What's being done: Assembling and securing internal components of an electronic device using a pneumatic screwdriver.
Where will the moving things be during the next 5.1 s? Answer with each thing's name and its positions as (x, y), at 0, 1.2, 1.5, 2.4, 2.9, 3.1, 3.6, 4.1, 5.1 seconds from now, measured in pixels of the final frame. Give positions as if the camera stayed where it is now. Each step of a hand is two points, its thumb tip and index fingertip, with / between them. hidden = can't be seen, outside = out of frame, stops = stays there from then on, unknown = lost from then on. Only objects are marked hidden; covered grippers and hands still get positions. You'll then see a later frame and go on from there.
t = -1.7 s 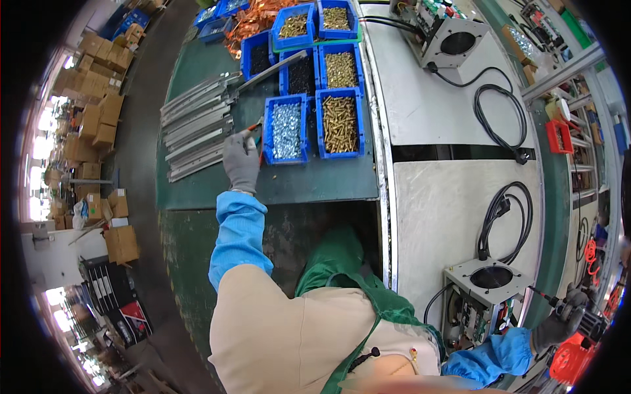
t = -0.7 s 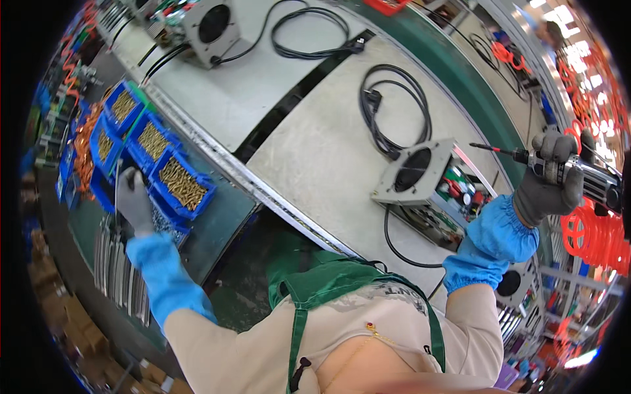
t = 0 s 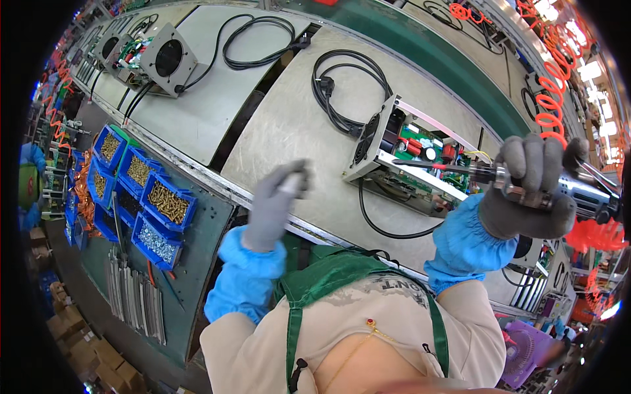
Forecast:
pneumatic screwdriver: (552, 189) (539, 205) (538, 190) (512, 178) (581, 240) (577, 220) (490, 50) (439, 41) (388, 23)
open electronic device with metal rails: (419, 163) (419, 163) (419, 163) (420, 156) (411, 171) (390, 163) (394, 171) (397, 173) (403, 171)
orange coiled air hose: (594, 231) (584, 230) (579, 223) (561, 237) (589, 309) (593, 302) (549, 72) (497, 58) (444, 23)
left hand: (297, 182)/(304, 171) (397, 203)/(402, 191) (390, 181)/(369, 142) (402, 176)/(376, 136) (377, 150)/(360, 103) (352, 134)/(349, 88) (348, 112)/(347, 95) (351, 116)/(343, 96) (361, 113)/(350, 99)
right hand: (571, 215)/(585, 131) (542, 212)/(550, 147) (544, 195)/(555, 130) (505, 194)/(529, 110) (597, 277)/(615, 253) (596, 272)/(622, 237) (513, 68)/outside (452, 62)/outside (388, 29)/outside

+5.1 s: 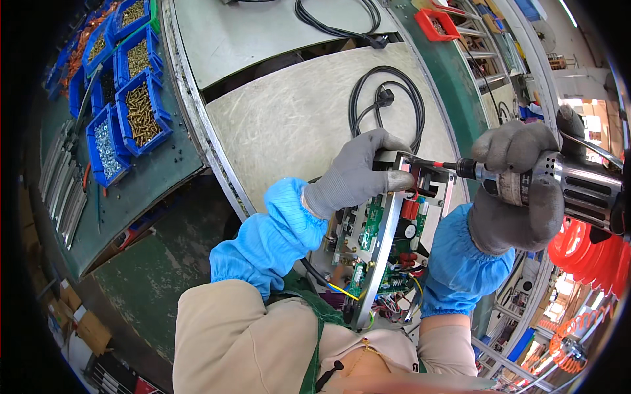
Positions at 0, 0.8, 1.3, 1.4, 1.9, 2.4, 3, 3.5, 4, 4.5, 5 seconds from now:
pneumatic screwdriver: (552, 185) (552, 175) (553, 355) outside (366, 375) (304, 362) (292, 336) (315, 329) (326, 336) (336, 341) (344, 345)
open electronic device with metal rails: (389, 241) (387, 243) (387, 235) (386, 234) (381, 235) (380, 233) (408, 293) (427, 348) (424, 369) stops
gray pallet board: (296, 133) (296, 133) (296, 133) (296, 133) (311, 158) (320, 180) (370, 236) (425, 315) (427, 333) stops
gray pallet board: (256, 34) (256, 34) (256, 34) (256, 34) (256, 34) (256, 34) (256, 34) (256, 34) (256, 34) outside (267, 5)
orange coiled air hose: (587, 256) (585, 234) (495, 322) (479, 331) (425, 357) (361, 384) (352, 380) (362, 355) (353, 336) (372, 331) (371, 341)
left hand: (409, 182)/(403, 154) (405, 182)/(403, 153) (404, 163)/(400, 144) (402, 163)/(397, 142) (278, 108)/(277, 82) (268, 94)/(264, 81) (294, 153)/(300, 148) (344, 249)/(339, 244) (344, 191)/(343, 194) outside outside
right hand: (547, 191)/(559, 102) (555, 176)/(550, 116) (559, 368)/(583, 346) outside/(541, 392) (363, 378)/(379, 362) (281, 361)/(298, 350) (274, 327)/(285, 322) (311, 320)/(313, 321) (312, 325)/(313, 327) (336, 334)/(334, 336) (342, 333)/(342, 332)

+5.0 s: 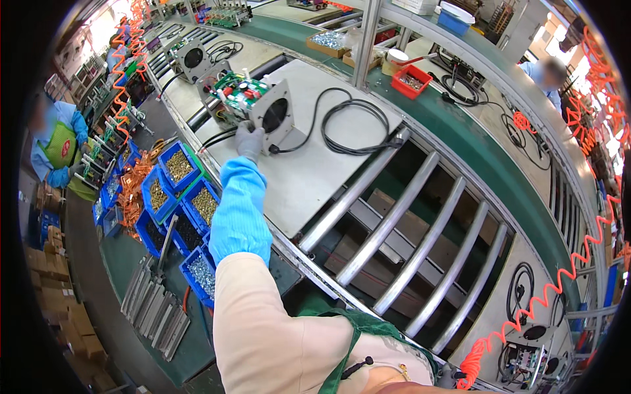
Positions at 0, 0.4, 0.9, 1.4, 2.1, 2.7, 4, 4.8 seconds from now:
pneumatic screwdriver: (452, 374) (448, 380) (444, 387) (442, 381) hidden hidden hidden hidden
open electronic device with purple front panel: (248, 106) (308, 150) (400, 225) (435, 255) stops
gray pallet board: (301, 148) (364, 207) (415, 245) (429, 275) (427, 268) stops
black and red cable with white connector: (217, 138) (217, 138) (217, 138) (217, 138) (390, 311) (397, 300) (437, 279) (443, 285)
orange coiled air hose: (473, 360) (464, 370) stops
left hand: (261, 129)/(254, 124) (343, 198)/(335, 192) (433, 295)/(432, 274) (368, 276)/(364, 264) (405, 341)/(419, 308) (417, 322)/(435, 302) (423, 274)/(429, 271) (424, 276)/(429, 266)
right hand: (447, 365)/(446, 364) (445, 366)/(446, 365) (441, 371)/(443, 369) (435, 374)/(440, 371) (405, 313)/(414, 292) (414, 312)/(416, 300) (437, 263)/(445, 262) (439, 266)/(445, 268)

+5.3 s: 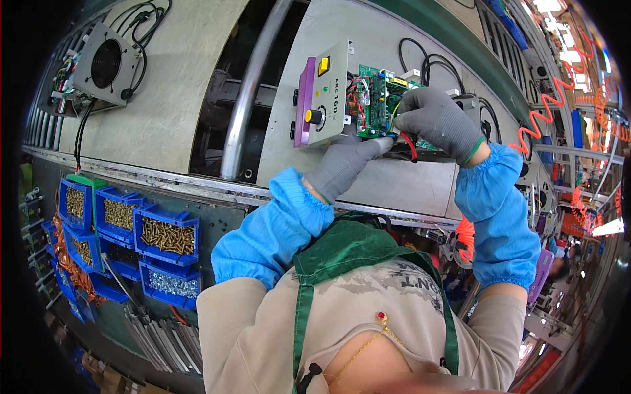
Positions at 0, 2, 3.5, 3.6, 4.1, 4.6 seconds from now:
pneumatic screwdriver: hidden hidden (409, 254) (394, 249) (370, 247) (346, 265)
orange coiled air hose: (465, 236) (465, 236) (454, 258) (448, 261) (431, 264) (418, 282)
left hand: (386, 143)/(386, 124) (391, 128)/(368, 116) (405, 253)/(413, 244) (376, 241)/(381, 229) (167, 228)/(164, 223) (224, 220)/(226, 205)
right hand: (400, 124)/(409, 123) (400, 121)/(406, 120) (422, 278)/(391, 249) (416, 264)/(382, 247) (391, 261)/(362, 242) (364, 299)/(336, 233)

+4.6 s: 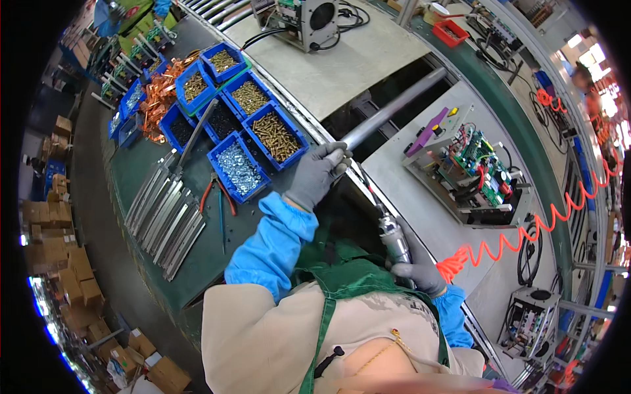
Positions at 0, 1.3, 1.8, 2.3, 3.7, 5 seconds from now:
pneumatic screwdriver: (395, 242) (375, 234) (383, 224) (384, 221) (425, 286) (423, 293)
long metal rail: hidden hidden (204, 121) (186, 118) (463, 172) (484, 180)
brass screw: (350, 159) (340, 163) (350, 142) (352, 142) hidden (449, 225)
orange coiled air hose: (454, 264) (440, 260) (435, 253) (440, 252) (456, 314) (443, 317)
left hand: (338, 150)/(345, 146) (336, 154)/(344, 147) (196, 142)/(191, 132) (178, 127)/(167, 111) (470, 189)/(489, 193) (489, 189)/(502, 191)
right hand: (396, 272)/(399, 222) (370, 263)/(381, 211) (390, 243)/(376, 226) (392, 240)/(379, 224) (418, 312)/(414, 285) (415, 313)/(415, 288)

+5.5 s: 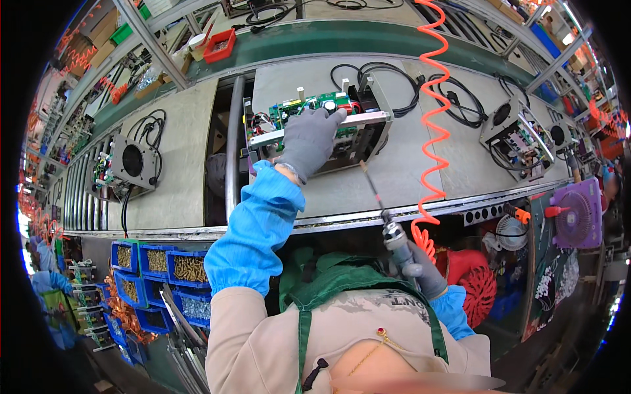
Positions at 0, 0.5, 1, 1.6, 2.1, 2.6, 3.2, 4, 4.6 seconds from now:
pneumatic screwdriver: (397, 243) (400, 210) (401, 207) (394, 203) (396, 201) (395, 206) (395, 204) (389, 207) (388, 209)
brass screw: (363, 165) (366, 127) (364, 126) (361, 123) hidden hidden hidden hidden hidden
orange coiled air hose: (424, 241) (420, 191) (420, 196) (413, 172) (403, 167) (403, 169) (409, 168) (409, 173) (410, 173)
left hand: (329, 130)/(341, 115) (332, 127)/(342, 113) (330, 129)/(342, 113) (318, 138)/(306, 114) (326, 156)/(319, 128) (201, 307)/(195, 305) (195, 305)/(191, 307) (329, 118)/(336, 114) (356, 118)/(363, 112)
right hand: (404, 272)/(390, 249) (402, 234)/(394, 212) (422, 218)/(395, 211) (409, 213)/(398, 184) (419, 209)/(393, 210) (413, 211)/(392, 211) (412, 217)/(392, 203) (400, 223)/(397, 188) (396, 222)/(394, 190)

